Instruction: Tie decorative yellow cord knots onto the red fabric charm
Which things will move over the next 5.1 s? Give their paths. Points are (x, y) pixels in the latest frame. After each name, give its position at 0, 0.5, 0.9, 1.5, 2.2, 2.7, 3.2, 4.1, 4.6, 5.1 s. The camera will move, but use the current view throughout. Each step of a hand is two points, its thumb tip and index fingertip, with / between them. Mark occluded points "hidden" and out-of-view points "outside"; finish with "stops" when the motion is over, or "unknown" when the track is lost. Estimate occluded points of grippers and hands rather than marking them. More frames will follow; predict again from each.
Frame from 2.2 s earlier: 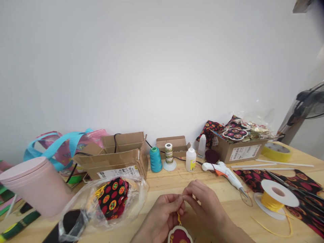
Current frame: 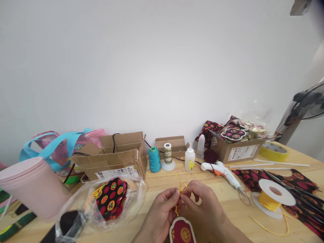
left hand: (180, 192)/(182, 194) (182, 195)/(182, 198) (180, 195)/(181, 198) (184, 195)/(185, 191) (181, 193)/(184, 194) (181, 192)/(183, 193) (183, 192)/(184, 191) (179, 189)/(178, 191) (184, 196)/(184, 198) (185, 202)/(186, 203)
right hand: (184, 194)/(184, 200) (182, 195)/(185, 199) (181, 195)/(178, 196) (184, 193)/(183, 194) (184, 193)/(182, 196) (183, 190)/(178, 191) (184, 189)/(182, 193) (187, 182)/(186, 194) (188, 193)/(186, 196) (186, 188)/(191, 197)

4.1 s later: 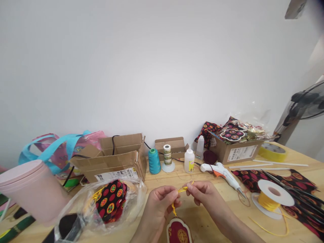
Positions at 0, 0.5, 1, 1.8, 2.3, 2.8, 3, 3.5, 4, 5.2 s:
left hand: (179, 191)/(178, 192) (184, 197)/(184, 200) (184, 204)/(185, 205) (179, 191)/(177, 192) (184, 197)/(181, 199) (183, 197)/(178, 198) (177, 190)/(174, 191) (176, 188)/(172, 188) (177, 191)/(176, 189) (181, 196)/(186, 196)
right hand: (187, 184)/(186, 195) (187, 194)/(185, 198) (185, 190)/(191, 199) (186, 188)/(184, 194) (185, 186)/(186, 194) (181, 192)/(182, 198) (181, 195)/(179, 201) (184, 196)/(182, 201) (180, 194)/(177, 189) (185, 196)/(182, 198)

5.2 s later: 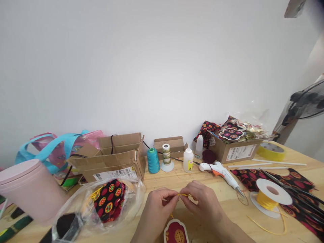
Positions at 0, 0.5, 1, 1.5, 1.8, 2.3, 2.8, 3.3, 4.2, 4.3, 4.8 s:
left hand: (179, 195)/(184, 195) (177, 195)/(179, 202) (175, 189)/(177, 197) (178, 194)/(181, 199) (176, 193)/(180, 195) (183, 202)/(189, 206) (178, 194)/(182, 197) (181, 195)/(182, 199) (181, 195)/(185, 197) (181, 195)/(186, 198) (182, 198)/(188, 202)
right hand: (184, 195)/(180, 198) (185, 190)/(183, 193) (186, 195)/(185, 201) (180, 193)/(180, 201) (181, 198)/(181, 205) (184, 192)/(185, 198) (181, 193)/(181, 199) (182, 197)/(179, 200) (184, 196)/(179, 199) (184, 195)/(180, 198) (184, 192)/(186, 198)

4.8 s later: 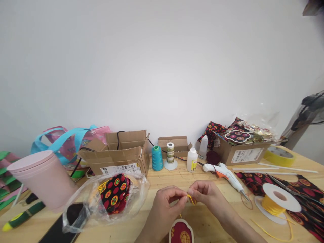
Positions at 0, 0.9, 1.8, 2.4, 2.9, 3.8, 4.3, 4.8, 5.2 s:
left hand: (187, 196)/(192, 200) (185, 193)/(190, 196) (185, 190)/(186, 192) (185, 194)/(188, 197) (186, 200)/(192, 202) (183, 191)/(184, 197) (183, 191)/(186, 195) (187, 198)/(193, 202) (186, 198)/(191, 199)
right hand: (189, 190)/(190, 197) (186, 189)/(187, 196) (188, 193)/(183, 197) (185, 191)/(186, 196) (188, 194)/(190, 201) (188, 193)/(186, 198) (185, 192)/(186, 200) (187, 191)/(190, 198) (187, 191)/(191, 199)

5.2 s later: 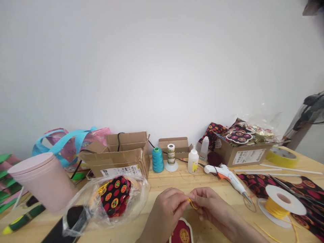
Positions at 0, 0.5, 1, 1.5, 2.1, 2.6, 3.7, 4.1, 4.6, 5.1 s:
left hand: (188, 201)/(192, 202) (190, 209)/(198, 209) (186, 192)/(187, 197) (183, 191)/(184, 199) (184, 191)/(185, 200) (185, 193)/(187, 198) (184, 199)/(185, 203) (186, 201)/(185, 205) (185, 197)/(185, 202) (186, 205)/(185, 206)
right hand: (189, 194)/(192, 202) (196, 203)/(197, 204) (190, 193)/(191, 201) (190, 195)/(186, 195) (189, 196)/(187, 200) (189, 194)/(188, 194) (190, 195)/(190, 198) (189, 195)/(190, 196) (187, 198)/(188, 198) (189, 202)/(192, 203)

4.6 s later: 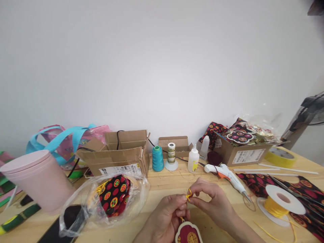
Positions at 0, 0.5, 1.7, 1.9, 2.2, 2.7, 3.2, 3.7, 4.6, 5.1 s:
left hand: (187, 197)/(187, 201) (188, 204)/(186, 206) (189, 199)/(188, 202) (190, 198)/(189, 202) (189, 204)/(188, 207) (184, 193)/(184, 200) (188, 192)/(188, 199) (188, 192)/(188, 196) (186, 197)/(185, 206) (186, 199)/(183, 207)
right hand: (188, 197)/(189, 198) (190, 202)/(193, 203) (193, 192)/(197, 195) (190, 195)/(194, 202) (192, 200)/(195, 206) (196, 194)/(196, 192) (193, 195)/(188, 193) (192, 193)/(187, 194) (195, 198)/(191, 203) (193, 203)/(190, 208)

